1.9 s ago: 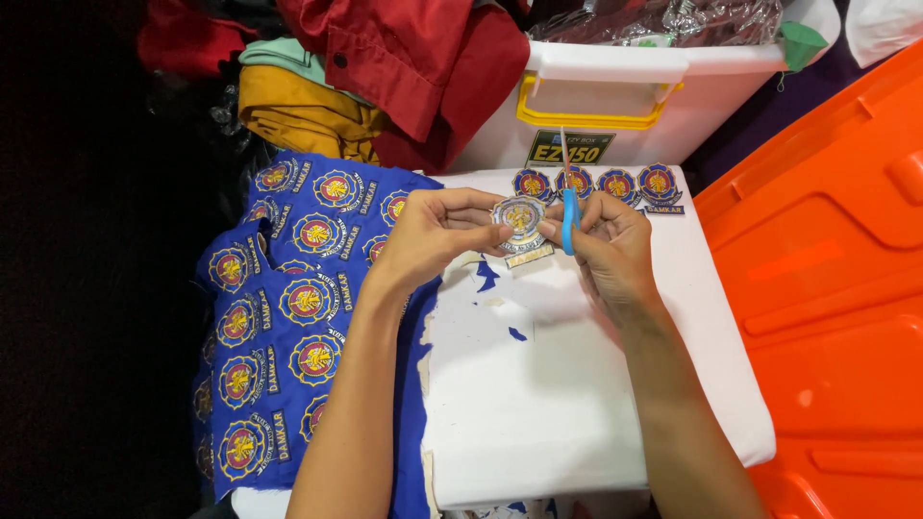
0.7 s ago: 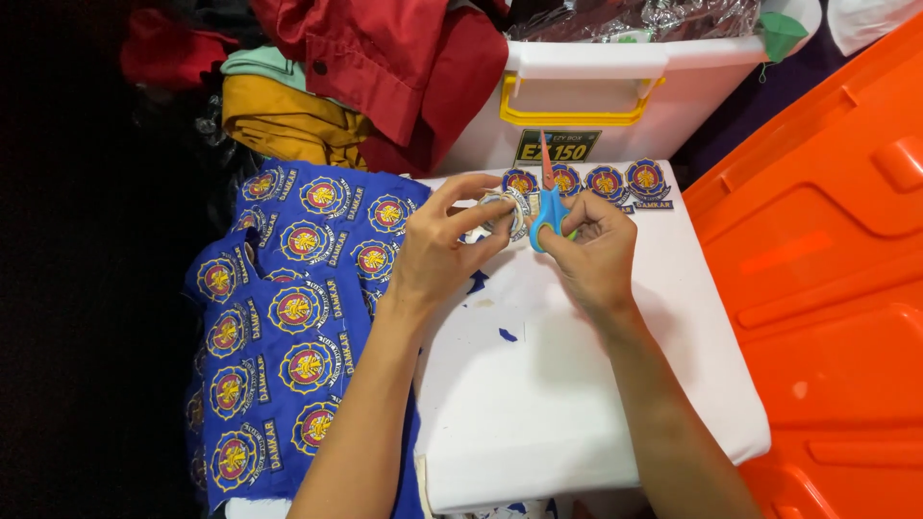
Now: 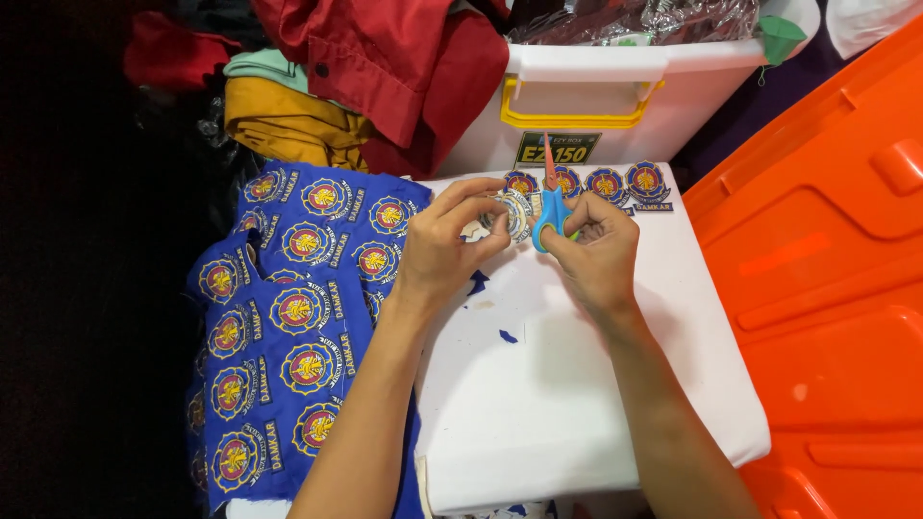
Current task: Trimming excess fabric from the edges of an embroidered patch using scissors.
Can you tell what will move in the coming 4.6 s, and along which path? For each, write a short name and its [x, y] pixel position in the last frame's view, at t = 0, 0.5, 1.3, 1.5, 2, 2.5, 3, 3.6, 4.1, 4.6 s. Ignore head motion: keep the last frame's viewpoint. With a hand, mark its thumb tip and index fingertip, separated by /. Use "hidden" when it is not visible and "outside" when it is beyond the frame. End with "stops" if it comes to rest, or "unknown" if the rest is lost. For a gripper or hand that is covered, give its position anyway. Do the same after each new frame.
blue-handled scissors: [552, 198] [553, 198] [556, 194] [551, 196] [511, 225] [510, 225] [561, 192] [611, 169] [593, 176] [565, 193]
embroidered DAMKAR patch: [509, 216] [506, 217] [512, 217] [491, 193] [480, 179] [482, 177] [493, 184] [553, 197] [537, 206] [521, 224]
left hand: [503, 213]/[504, 212] [516, 222]/[512, 205] [502, 212]/[503, 208] [479, 194]/[479, 190] [464, 177]/[467, 174] [469, 180]/[469, 175] [476, 185]/[475, 178] [503, 264]/[504, 253] [499, 232]/[496, 189] [506, 218]/[509, 209]
right hand: [546, 233]/[566, 237] [546, 234]/[564, 236] [543, 225]/[564, 233] [523, 221]/[544, 238] [513, 239]/[516, 277] [516, 235]/[516, 276] [541, 214]/[557, 239] [582, 191]/[613, 216] [568, 197]/[602, 220] [534, 220]/[576, 236]

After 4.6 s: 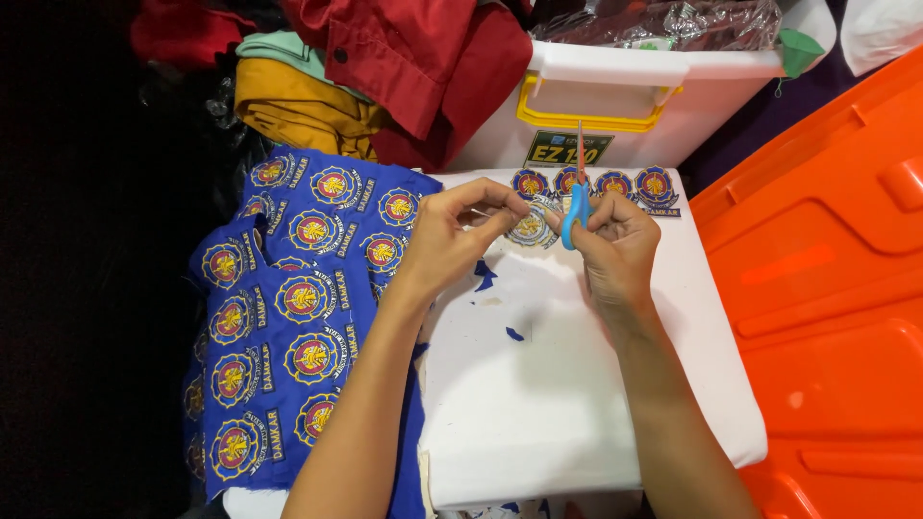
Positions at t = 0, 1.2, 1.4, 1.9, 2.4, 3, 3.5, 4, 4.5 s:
blue-handled scissors: [580, 192] [566, 198] [564, 199] [563, 198] [563, 197] [562, 198] [565, 197] [571, 194] [579, 190]
left hand: [521, 214]/[525, 205] [530, 210]/[530, 206] [530, 208]/[527, 209] [524, 208]/[520, 206] [530, 209]/[529, 200] [526, 209]/[525, 203] [520, 211]/[517, 202] [530, 210]/[525, 188] [525, 237]/[522, 193]
right hand: [548, 217]/[588, 235] [547, 233]/[570, 238] [552, 235]/[574, 240] [550, 233]/[573, 237] [552, 232]/[572, 235] [557, 233]/[578, 237] [558, 231]/[577, 236] [562, 231]/[582, 237] [552, 216]/[587, 233]

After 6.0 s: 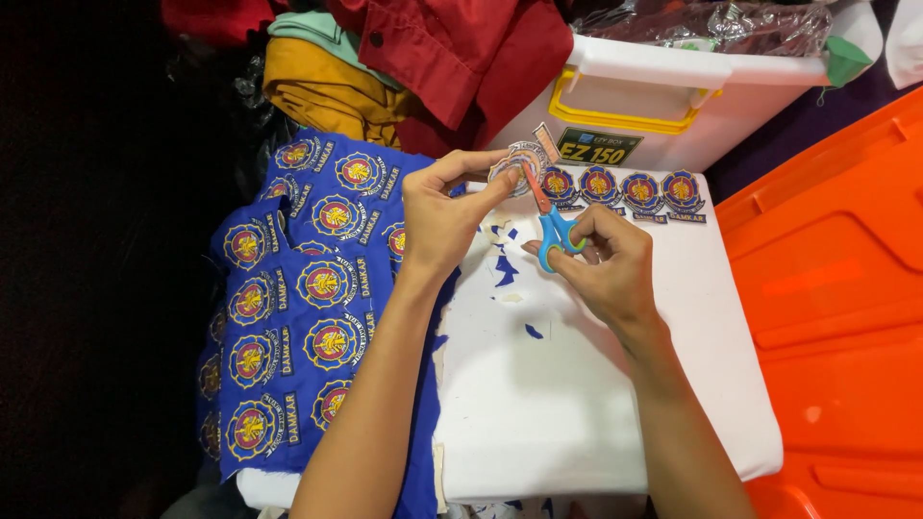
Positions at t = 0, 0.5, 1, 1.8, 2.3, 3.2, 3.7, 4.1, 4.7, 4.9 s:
blue-handled scissors: [549, 219] [551, 219] [560, 212] [561, 211] [615, 191] [602, 196] [601, 195] [556, 238] [558, 230] [557, 228]
embroidered DAMKAR patch: [521, 164] [526, 163] [518, 163] [501, 180] [536, 215] [560, 224] [555, 222] [529, 202] stops
left hand: [520, 173]/[506, 148] [521, 177]/[506, 155] [518, 177]/[502, 158] [515, 175]/[510, 160] [555, 220]/[550, 175] [561, 210]/[560, 205] [558, 210]/[549, 204] [528, 187]/[525, 179] stops
right hand: [553, 249]/[574, 250] [550, 241]/[579, 246] [559, 238]/[585, 244] [560, 242]/[589, 238] [581, 211]/[623, 226] [567, 220]/[614, 234] [564, 217]/[608, 234] [551, 262]/[560, 294] [550, 245]/[563, 284] [550, 244]/[561, 282]

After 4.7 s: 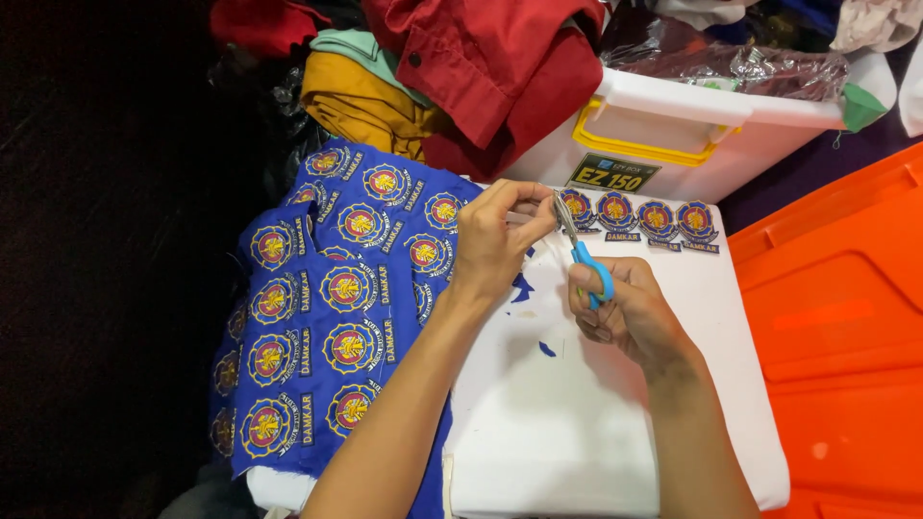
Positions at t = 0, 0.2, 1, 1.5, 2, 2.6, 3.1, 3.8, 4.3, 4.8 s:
blue-handled scissors: [580, 251] [579, 249] [578, 249] [576, 249] [578, 250] [621, 227] [574, 253] [605, 228] [611, 224] [635, 215]
embroidered DAMKAR patch: [552, 219] [553, 220] [551, 219] [551, 218] [551, 219] [556, 256] [556, 256] [566, 225] [570, 235] [591, 223]
left hand: [549, 201]/[545, 196] [551, 203]/[547, 195] [548, 204]/[546, 198] [547, 205]/[545, 198] [547, 206]/[545, 203] [543, 210]/[539, 206] [515, 263]/[519, 255] [546, 223]/[545, 217] [551, 230]/[554, 223] [544, 234]/[547, 223]
right hand: [571, 265]/[581, 304] [572, 264]/[579, 301] [573, 264]/[583, 304] [565, 273]/[587, 305] [569, 269]/[589, 305] [593, 242]/[621, 276] [570, 282]/[599, 289] [573, 259]/[612, 271] [581, 247]/[621, 263] [604, 234]/[643, 256]

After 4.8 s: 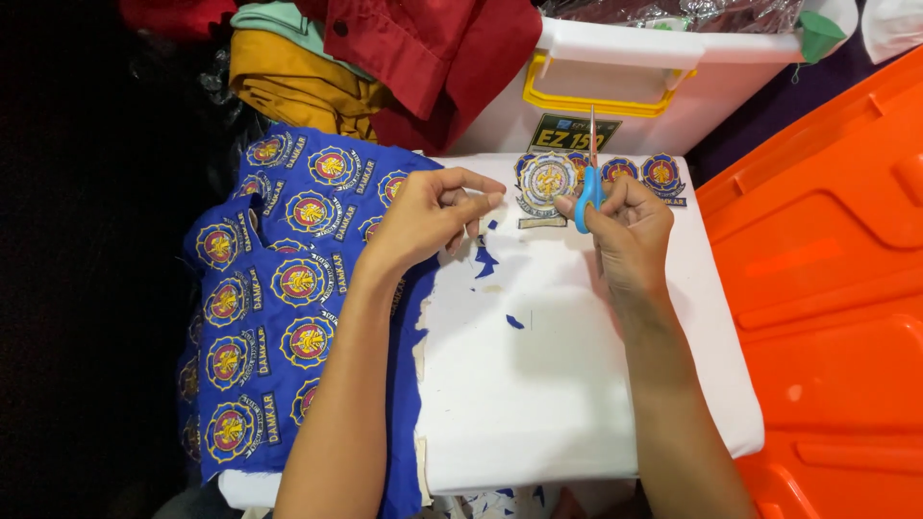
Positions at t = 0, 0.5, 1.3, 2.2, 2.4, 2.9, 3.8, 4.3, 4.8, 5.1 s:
blue-handled scissors: [591, 174] [600, 172] [600, 172] [552, 193] [545, 200] [527, 224] stops
embroidered DAMKAR patch: [547, 187] [555, 183] [569, 184] [469, 178] [455, 160] [448, 144] stops
left hand: [497, 204]/[500, 192] [510, 205]/[510, 218] [511, 231]/[528, 194] [514, 201]/[500, 178] [500, 188]/[484, 178] [494, 170]/[482, 174] [492, 179]/[486, 171] stops
right hand: [561, 198]/[603, 217] [565, 193]/[608, 215] [571, 196]/[609, 219] [529, 227]/[543, 227] [526, 234]/[545, 237] [521, 255]/[524, 260] [514, 262]/[532, 261] stops

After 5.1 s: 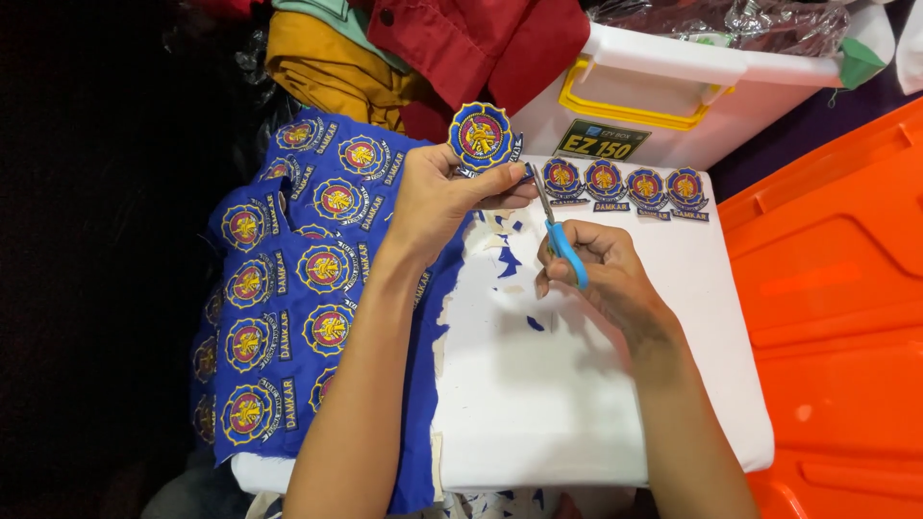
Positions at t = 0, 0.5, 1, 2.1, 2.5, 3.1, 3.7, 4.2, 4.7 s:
blue-handled scissors: [554, 229] [552, 229] [556, 227] [572, 219] [567, 218] [565, 215] stops
embroidered DAMKAR patch: [485, 143] [480, 141] [479, 140] [478, 134] [478, 133] [508, 170] [522, 211] stops
left hand: [525, 176]/[520, 169] [524, 171]/[517, 169] [522, 172]/[515, 167] [487, 145]/[486, 161] [492, 150]/[495, 156] [537, 183]/[522, 156] [540, 179]/[534, 165] [546, 179]/[537, 166] [548, 181]/[540, 170]
right hand: [544, 266]/[559, 267] [543, 267]/[562, 269] [542, 262]/[564, 271] [567, 249]/[561, 266] [556, 247]/[557, 263] [549, 245]/[543, 253] [547, 252]/[550, 259] stops

